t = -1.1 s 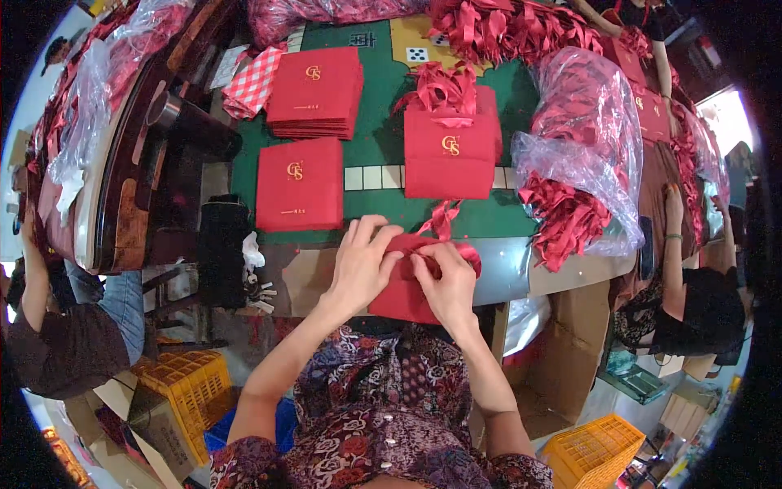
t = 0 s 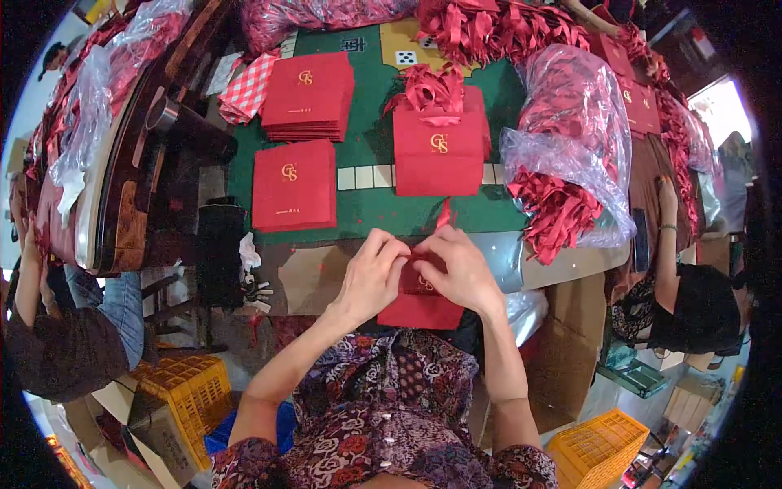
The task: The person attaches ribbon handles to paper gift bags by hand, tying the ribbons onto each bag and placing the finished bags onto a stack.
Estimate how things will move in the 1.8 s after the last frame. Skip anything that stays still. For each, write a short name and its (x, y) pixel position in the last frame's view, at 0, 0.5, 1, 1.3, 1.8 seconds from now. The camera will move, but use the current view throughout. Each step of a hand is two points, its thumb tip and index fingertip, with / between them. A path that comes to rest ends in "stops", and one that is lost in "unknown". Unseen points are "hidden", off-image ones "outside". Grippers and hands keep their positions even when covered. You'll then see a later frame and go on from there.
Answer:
red satin ribbon handle: (422, 274) (427, 282) (425, 273) (435, 247) (436, 247)
left hand: (402, 260)/(404, 253) (407, 265)/(406, 256) (408, 270)/(409, 264) (397, 258)/(396, 247) (419, 238)/(411, 229)
right hand: (421, 262)/(423, 252) (424, 260)/(426, 256) (422, 246)/(424, 248) (444, 218)/(444, 218) (450, 225)/(458, 227)

